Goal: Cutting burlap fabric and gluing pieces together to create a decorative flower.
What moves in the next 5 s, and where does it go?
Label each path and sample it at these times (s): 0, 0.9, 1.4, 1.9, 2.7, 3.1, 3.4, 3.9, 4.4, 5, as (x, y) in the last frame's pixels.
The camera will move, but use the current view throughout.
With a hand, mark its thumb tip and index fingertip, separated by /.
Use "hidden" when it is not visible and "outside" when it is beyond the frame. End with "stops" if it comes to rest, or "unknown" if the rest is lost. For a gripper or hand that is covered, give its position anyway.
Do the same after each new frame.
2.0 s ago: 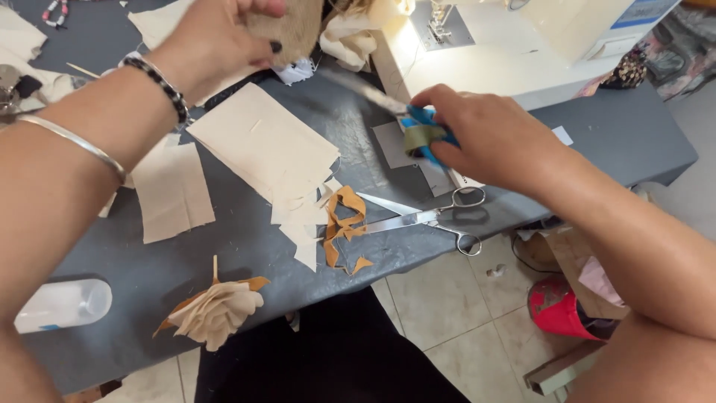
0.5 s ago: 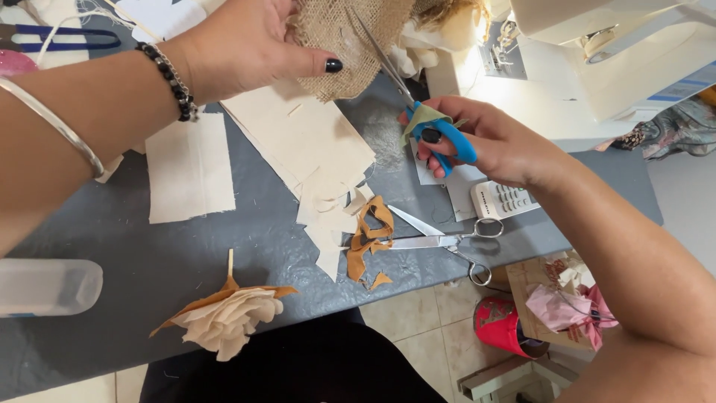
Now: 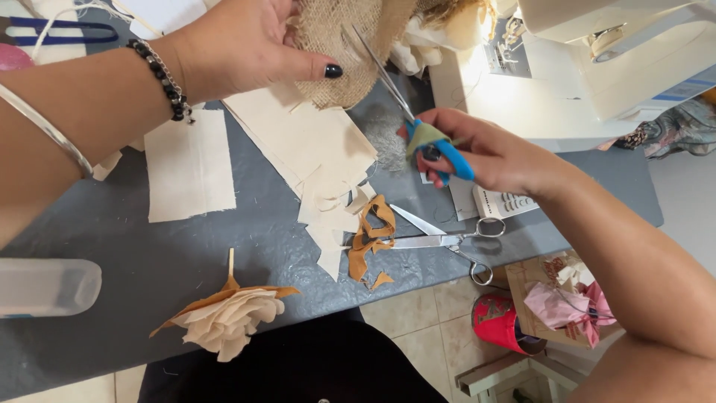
blue-handled scissors: (414, 123) (413, 128) (410, 112) (436, 77) (428, 114) (426, 109) (424, 85) (473, 9) (574, 146) (472, 393)
small burlap piece: (330, 62) (346, 76) (357, 83) (353, 54) (355, 67) (368, 63) (373, 55) (377, 78) (383, 106) outside
large burlap sheet: (375, 22) (426, 10) (441, 16) (435, 5) (447, 8) (449, 6) (466, 10) hidden hidden hidden
left hand: (333, 72)/(353, 7) (346, 93)/(370, 14) (361, 95)/(394, 31) (355, 63)/outside (352, 86)/outside (368, 72)/(394, 1) (385, 64)/(413, 22) unknown
right hand: (428, 162)/(404, 141) (428, 169)/(402, 137) (427, 159)/(405, 126) (439, 140)/(415, 94) (439, 157)/(416, 127) (435, 151)/(413, 121) (434, 133)/(419, 111) (465, 17)/(447, 16) (511, 183)/(552, 100) outside/(446, 365)

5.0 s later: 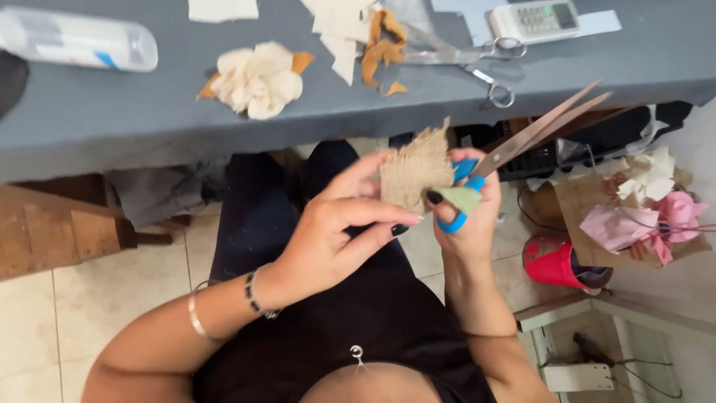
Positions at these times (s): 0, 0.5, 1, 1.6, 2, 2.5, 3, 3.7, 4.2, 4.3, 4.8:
blue-handled scissors: (487, 168) (441, 195) (417, 178) (408, 186) (404, 189) (411, 190) (404, 196) (420, 203) (431, 206) (435, 208) (447, 208)
small burlap piece: (416, 170) (412, 141) (423, 111) (412, 102) (409, 99) (414, 116) (407, 116) (423, 139) (434, 146) (439, 156) (454, 166)
left hand: (394, 220)/(415, 216) (393, 173)/(401, 144) (409, 147)/(412, 123) (416, 139)/(420, 121) (406, 135)/(414, 118) (408, 148)/(419, 135) (399, 142)/(411, 130) (416, 155)/(431, 149) (425, 164)/(444, 155) (427, 169)/(446, 164) (441, 182)/(462, 173)
right hand: (430, 193)/(462, 154) (438, 231)/(421, 178) (401, 209)/(402, 168) (390, 207)/(391, 179) (385, 206)/(390, 192) (391, 212)/(396, 179) (385, 214)/(389, 197) (404, 220)/(405, 202) (414, 219)/(416, 207) (416, 222)/(419, 206) (428, 219)/(431, 204)

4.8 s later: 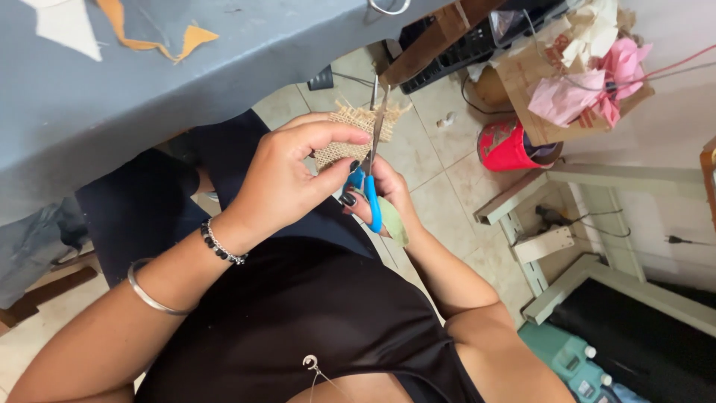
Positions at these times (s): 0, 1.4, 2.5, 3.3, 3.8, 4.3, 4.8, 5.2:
blue-handled scissors: (370, 174) (432, 141) (365, 171) (359, 168) (355, 170) (361, 164) stops
small burlap piece: (354, 132) (376, 125) (368, 69) (362, 66) (359, 64) (357, 87) (351, 91) (344, 89)
left hand: (344, 159)/(366, 140) (358, 155)/(369, 137) (360, 105)/(367, 81) (359, 108)/(358, 82) (362, 103)/(359, 79) (355, 112)/(364, 90) (357, 105)/(365, 83) (356, 111)/(361, 90)
right hand: (349, 199)/(350, 173) (381, 158)/(400, 127) (349, 210)/(345, 164) (335, 198)/(340, 164) (326, 197)/(337, 175) (340, 198)/(344, 165) (332, 199)/(343, 168) (332, 194)/(348, 170)

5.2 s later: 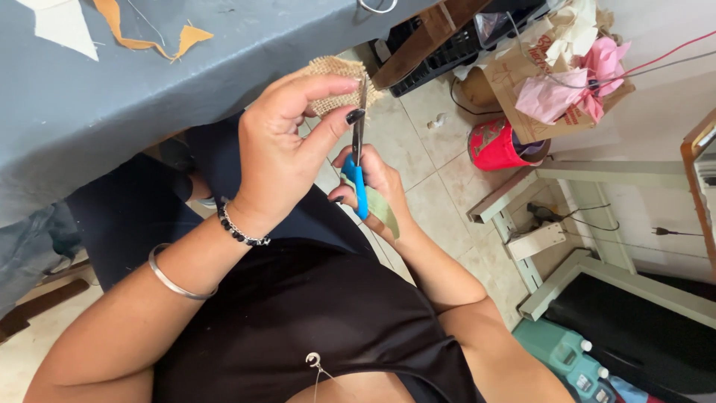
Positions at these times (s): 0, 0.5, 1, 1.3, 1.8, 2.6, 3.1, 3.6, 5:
blue-handled scissors: (357, 161) (353, 158) (348, 164) (351, 167) (354, 167) (355, 178) (364, 175) outside hidden
small burlap piece: (336, 86) (333, 95) (332, 103) (331, 110) (325, 114) (319, 139) (354, 168) (276, 168) (212, 187)
left hand: (348, 107)/(352, 86) (338, 108)/(346, 94) (337, 101)/(334, 93) (335, 111)/(338, 118) (327, 125)/(323, 144) (318, 146)/(315, 167) (363, 168)/(368, 178) (264, 160)/(269, 142) (187, 208)/(184, 185)
right hand: (327, 191)/(341, 168) (331, 196)/(339, 161) (325, 200)/(338, 169) (333, 205)/(340, 169) (334, 204)/(345, 174) (340, 215)/(350, 185) (371, 220)/(352, 178) outside (226, 190)/(221, 172)

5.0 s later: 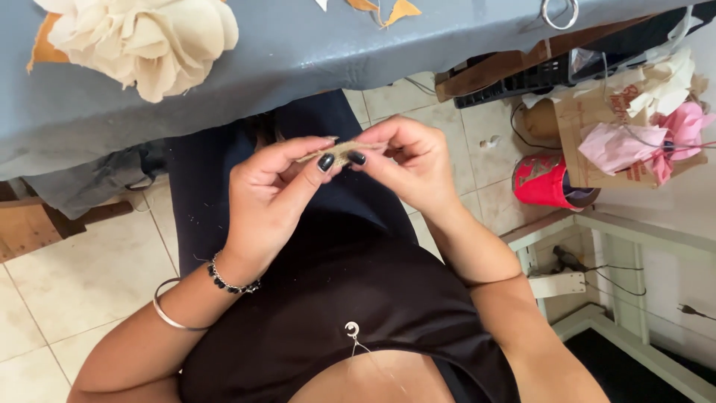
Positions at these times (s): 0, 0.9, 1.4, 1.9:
small burlap piece: (343, 151) (260, 201) outside outside
left hand: (327, 164)/(328, 142) (256, 223)/(245, 197) outside outside
right hand: (355, 157)/(356, 139) (278, 184)/(260, 185) unknown

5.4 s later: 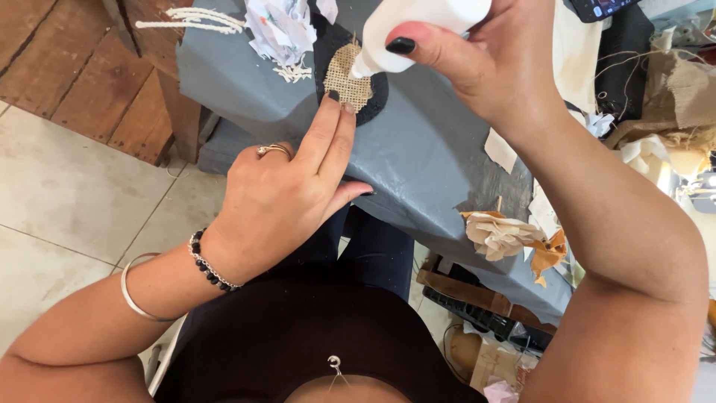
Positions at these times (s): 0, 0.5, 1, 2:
white glue bottle: hidden hidden (400, 30) (404, 75)

